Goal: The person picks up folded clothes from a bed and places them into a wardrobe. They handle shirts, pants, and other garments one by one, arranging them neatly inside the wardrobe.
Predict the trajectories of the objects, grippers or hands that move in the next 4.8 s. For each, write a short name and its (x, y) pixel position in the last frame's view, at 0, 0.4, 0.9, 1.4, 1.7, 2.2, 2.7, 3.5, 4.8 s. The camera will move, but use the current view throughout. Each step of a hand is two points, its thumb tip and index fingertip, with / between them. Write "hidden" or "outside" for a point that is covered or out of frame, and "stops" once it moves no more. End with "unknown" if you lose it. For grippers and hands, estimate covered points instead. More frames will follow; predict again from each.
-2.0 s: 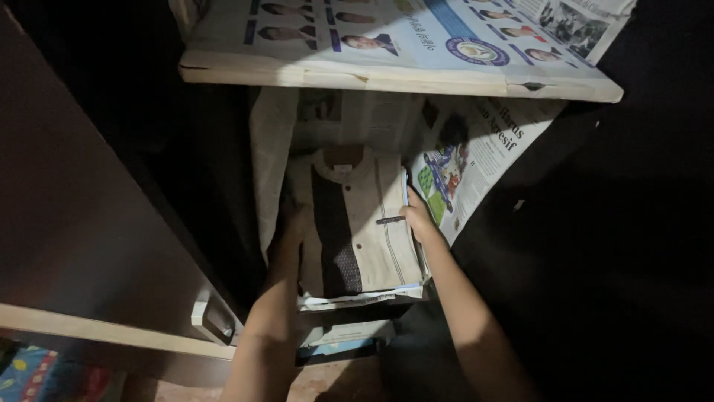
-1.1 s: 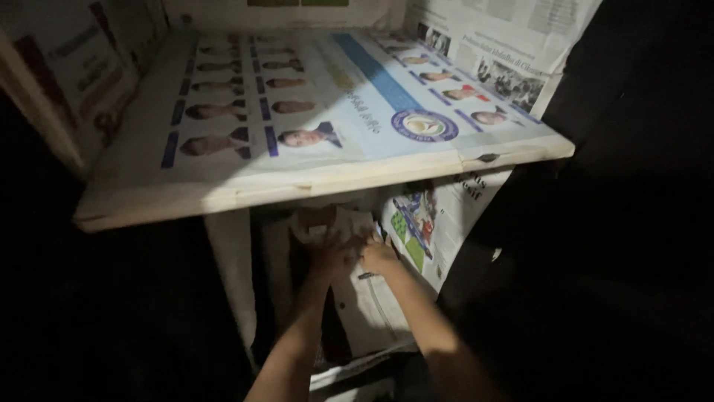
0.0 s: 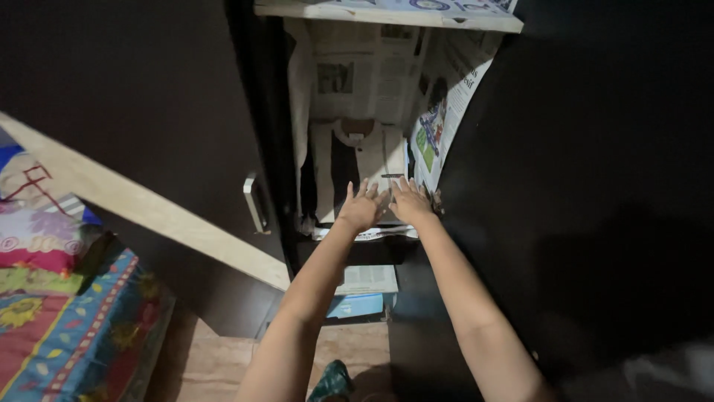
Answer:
left hand: (385, 211)/(386, 193) (369, 227)/(371, 207) (278, 289)/(273, 274) outside/(8, 384) outside outside outside outside outside
right hand: (389, 203)/(392, 182) (379, 215)/(378, 192) (267, 296)/(268, 271) (99, 353)/(87, 321) (29, 391)/(18, 367) outside outside outside outside

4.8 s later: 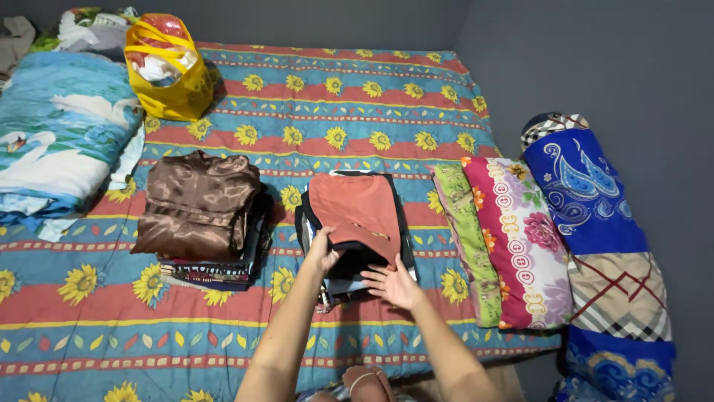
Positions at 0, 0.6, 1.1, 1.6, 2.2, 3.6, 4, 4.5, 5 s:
folded coral T-shirt bundle: (356, 216) (344, 213) (351, 233) (344, 243) (385, 295) outside outside hidden outside
left hand: (339, 224)/(330, 223) (318, 228)/(324, 232) (327, 243)/(331, 250) (319, 251)/(306, 231) (345, 287)/(355, 242) outside outside outside outside
right hand: (395, 252)/(366, 266) (371, 219)/(371, 227) (382, 230)/(371, 245) (369, 253)/(377, 239) (415, 311)/(432, 298) outside outside unknown

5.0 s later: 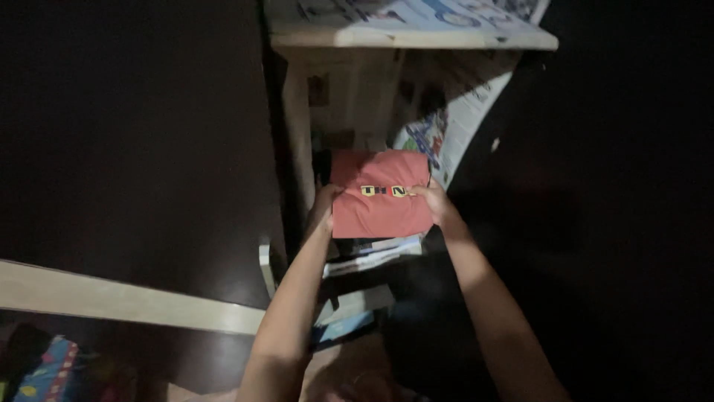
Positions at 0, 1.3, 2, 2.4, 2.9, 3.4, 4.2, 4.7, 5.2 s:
folded coral T-shirt bundle: (379, 193) (366, 204) (371, 209) stops
left hand: (343, 185)/(345, 187) (350, 218)/(321, 215) (363, 217)/(359, 222) (362, 209)/(346, 205) (372, 243)/(364, 226) (349, 346)/(347, 319) outside outside outside
right hand: (406, 189)/(410, 170) (385, 220)/(391, 211) (372, 223)/(373, 208) (366, 218)/(369, 207) (382, 234)/(387, 218) (351, 327)/(357, 299) outside outside outside

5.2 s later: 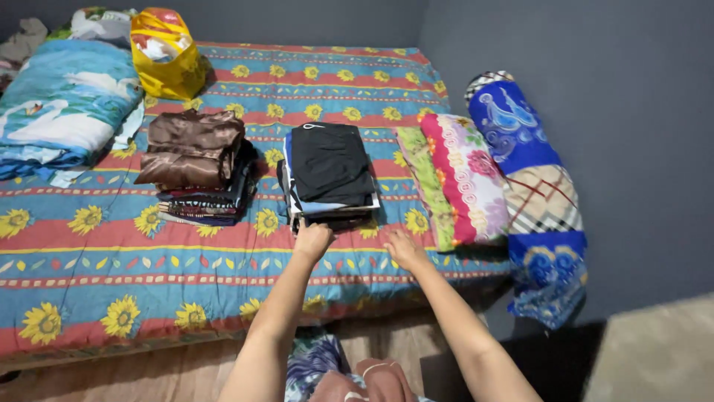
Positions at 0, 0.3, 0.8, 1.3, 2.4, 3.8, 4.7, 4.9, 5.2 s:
folded black drawstring shorts: (331, 164) (331, 164) (322, 164) (331, 148) (345, 160) (496, 298) outside outside outside
left hand: (329, 233)/(328, 234) (314, 222)/(310, 217) (306, 195)/(299, 203) (319, 177)/(322, 182) (327, 170)/(326, 159) (450, 288)/(464, 257) outside outside outside
right hand: (384, 245)/(386, 235) (365, 220)/(365, 214) (353, 207)/(366, 210) (379, 171)/(365, 178) (371, 179)/(377, 164) (534, 354)/(565, 333) outside outside outside

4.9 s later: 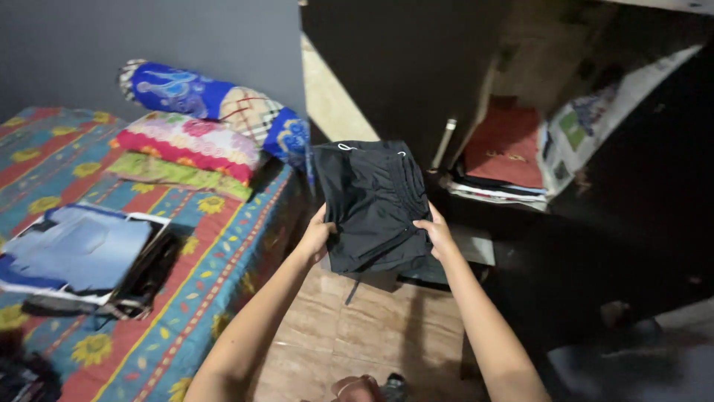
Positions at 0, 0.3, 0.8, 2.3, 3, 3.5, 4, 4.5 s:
folded black drawstring shorts: (373, 207) (438, 207) (504, 195) (506, 140) stops
left hand: (338, 234)/(336, 197) (401, 221)/(409, 195) (472, 200)/(479, 167) (487, 135)/(470, 128) (499, 130)/(495, 114) (496, 132)/(484, 120) (512, 130)/(504, 114) (511, 184)/(506, 168)
right hand: (412, 221)/(421, 195) (472, 215)/(481, 189) (537, 205)/(548, 185) (535, 149)/(548, 133) (509, 140)/(515, 126) (504, 129)/(511, 120) (524, 127)/(531, 118) (510, 182)/(516, 167)

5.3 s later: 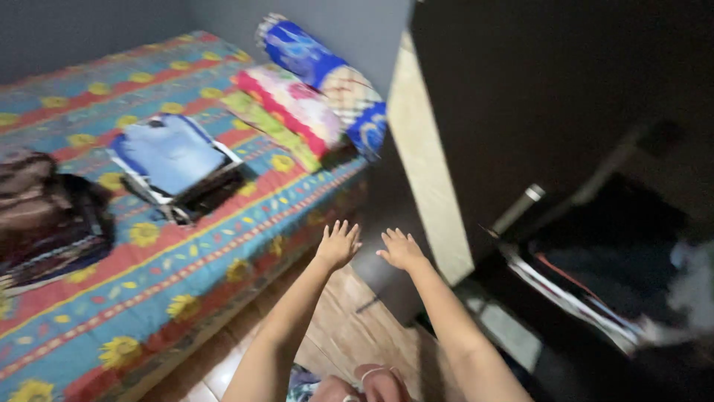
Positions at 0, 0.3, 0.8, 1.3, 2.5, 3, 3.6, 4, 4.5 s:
folded light blue jeans bundle: (170, 154) (170, 154) (170, 154) (170, 154) (183, 154) (180, 147) (189, 139) (190, 127) (199, 141)
left hand: (361, 244)/(357, 226) (292, 221)/(285, 203) (214, 215)/(204, 201) (187, 194)/(178, 188) (170, 182)/(167, 189) (169, 177)/(169, 186) (173, 153)/(169, 155) (182, 155)/(171, 150) (174, 144)/(164, 131)
right hand: (378, 251)/(382, 234) (314, 218)/(316, 202) (259, 210)/(258, 197) (241, 188)/(244, 182) (225, 162)/(230, 162) (208, 150)/(213, 153) (217, 135)/(217, 142) (188, 93)/(224, 123) (226, 140)/(227, 136)

